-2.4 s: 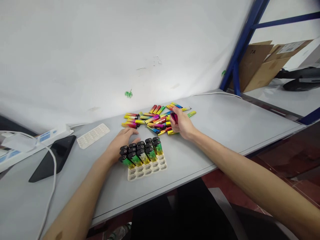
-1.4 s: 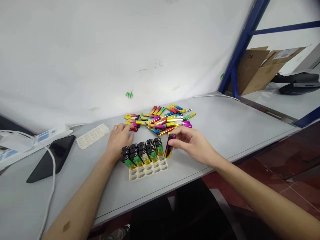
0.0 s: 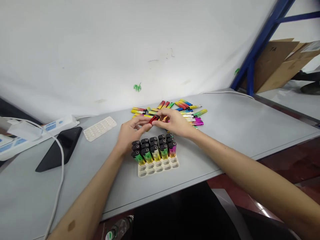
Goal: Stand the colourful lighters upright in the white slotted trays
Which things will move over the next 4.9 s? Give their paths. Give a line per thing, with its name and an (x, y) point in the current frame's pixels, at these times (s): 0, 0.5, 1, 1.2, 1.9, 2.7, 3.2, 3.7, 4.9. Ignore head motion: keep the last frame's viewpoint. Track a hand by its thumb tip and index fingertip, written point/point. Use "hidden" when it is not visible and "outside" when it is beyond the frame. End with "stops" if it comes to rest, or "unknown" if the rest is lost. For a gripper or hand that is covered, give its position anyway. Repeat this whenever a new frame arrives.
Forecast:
red and gold lighter: (154, 120) (184, 103) (176, 111) (179, 111) (179, 113) (174, 117) (145, 158) (141, 166) (138, 162)
blue and gold lighter: (164, 126) (164, 126) (160, 130) (161, 131) (158, 131) (158, 131) (158, 131) (158, 131) (177, 106)
left hand: (151, 124)/(151, 119) (150, 128)/(159, 121) (154, 130)/(162, 120) (156, 131)/(160, 121) (156, 132)/(155, 120) (156, 133)/(156, 130) unknown
right hand: (154, 121)/(156, 121) (180, 99)/(185, 101) (175, 97)/(172, 110) (179, 98)/(178, 115) (179, 102)/(181, 116) (170, 109)/(173, 113) (139, 164)/(139, 156) (136, 173)/(141, 165) (172, 104)/(176, 107)

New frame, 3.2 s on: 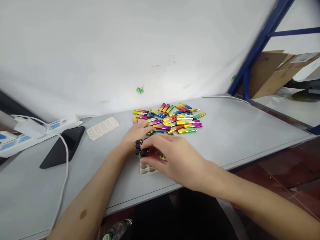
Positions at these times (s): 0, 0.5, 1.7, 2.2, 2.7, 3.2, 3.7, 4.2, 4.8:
red and gold lighter: (149, 155) (143, 164) (141, 160) stops
blue and gold lighter: (158, 132) (158, 132) (177, 109) (174, 113) (177, 115) (177, 115) (174, 121) (152, 150) (149, 160)
magenta and gold lighter: hidden hidden hidden (157, 132) (153, 129) (152, 128) (153, 128) (153, 129) (154, 126)
right hand: (143, 160)/(143, 153) (139, 170)/(143, 162) (173, 106)/(177, 109) (171, 106)/(175, 112) (177, 107)/(176, 115) (177, 106)/(175, 113) (171, 108)/(169, 115) (151, 155)/(150, 147) (147, 164)/(148, 160)

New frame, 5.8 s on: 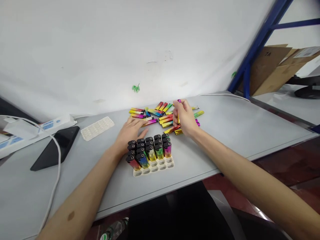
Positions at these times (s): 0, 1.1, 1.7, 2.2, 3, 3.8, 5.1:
magenta and gold lighter: (179, 111) (176, 115) (176, 115) (175, 116) (171, 115) (151, 159) (152, 158)
magenta and gold lighter: (151, 122) (147, 129) (147, 129) (146, 130) (146, 131) (147, 130) (177, 109)
left hand: (148, 129)/(149, 122) (149, 132)/(143, 129) (149, 133)/(146, 128) (149, 132)/(145, 130) (148, 132)/(146, 130) (144, 132)/(149, 128) (145, 128)/(146, 120)
right hand: (173, 101)/(177, 106) (174, 108)/(172, 114) (173, 108)/(172, 113) (175, 103)/(168, 114) (171, 108)/(174, 106) (147, 162)/(150, 157) (172, 102)/(174, 111)

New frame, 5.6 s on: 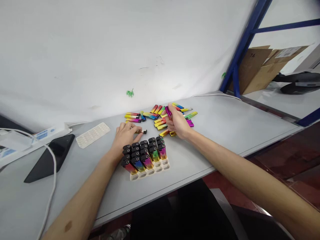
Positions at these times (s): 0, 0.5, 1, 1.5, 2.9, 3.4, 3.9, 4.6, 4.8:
magenta and gold lighter: (169, 113) (171, 116) (170, 116) (169, 116) (157, 160) stops
silver and gold lighter: (141, 132) (141, 131) (141, 132) (142, 132) (147, 134) (147, 132) (147, 125) (170, 113) (169, 114)
left hand: (141, 133)/(141, 130) (142, 134)/(144, 129) (145, 136)/(141, 124) (144, 136)/(143, 128) (147, 136)/(148, 132) (144, 134)/(146, 132) (141, 127)/(144, 124) (127, 127)/(125, 127) (129, 129)/(126, 128)
right hand: (168, 102)/(167, 116) (168, 107)/(174, 121) (168, 107)/(173, 121) (168, 106)/(163, 119) (158, 166)/(158, 163) (158, 127)/(159, 131) (148, 122)/(151, 122) (166, 103)/(164, 108) (165, 103)/(165, 109)

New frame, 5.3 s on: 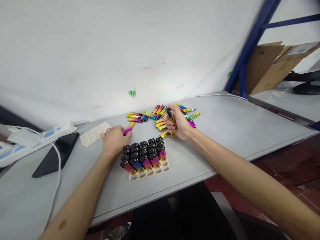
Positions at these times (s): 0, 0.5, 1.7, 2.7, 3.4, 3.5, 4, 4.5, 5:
silver and gold lighter: (171, 117) (171, 114) (166, 120) (163, 159) stops
magenta and gold lighter: (129, 129) (131, 127) (130, 126) (132, 128) (136, 124) (137, 124) (161, 113) (169, 110) (168, 115)
left hand: (130, 131)/(125, 133) (130, 121)/(128, 121) (136, 123)/(136, 128) (140, 128)/(137, 126) (140, 127)/(139, 119) (140, 128)/(140, 121) (142, 127)/(142, 126) (149, 136)/(156, 134) (152, 140)/(161, 135)
right hand: (168, 104)/(168, 119) (169, 106)/(173, 120) (159, 112)/(162, 118) (166, 163)/(160, 156) (162, 128)/(161, 128) (155, 119)/(156, 122) (160, 105)/(163, 110) (170, 96)/(165, 108) (166, 106)/(169, 119)

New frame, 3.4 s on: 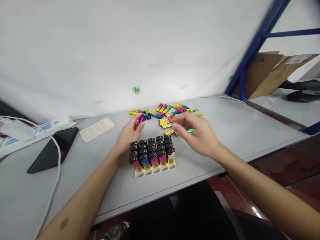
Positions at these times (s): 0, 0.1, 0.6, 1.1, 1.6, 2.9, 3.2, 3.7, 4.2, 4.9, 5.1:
magenta and gold lighter: (140, 121) (141, 121) (167, 111) (175, 108) (174, 113) (166, 123) (137, 169) (133, 173) (135, 170) stops
red and gold lighter: (170, 132) (170, 132) (170, 132) (170, 132) (169, 132) hidden (150, 133) (148, 131) (142, 127) (172, 114) (174, 116)
left hand: (144, 124)/(143, 116) (145, 125)/(144, 119) (147, 124)/(147, 123) (153, 133)/(160, 132) (156, 138)/(165, 133) unknown
right hand: (173, 125)/(171, 125) (164, 116)/(164, 119) (167, 103)/(169, 108) (179, 94)/(172, 106) (172, 104)/(176, 117) (159, 117)/(160, 111) (131, 177)/(134, 170) (133, 178)/(134, 178) (146, 129)/(148, 133) (169, 115)/(169, 116) (170, 116)/(169, 115)

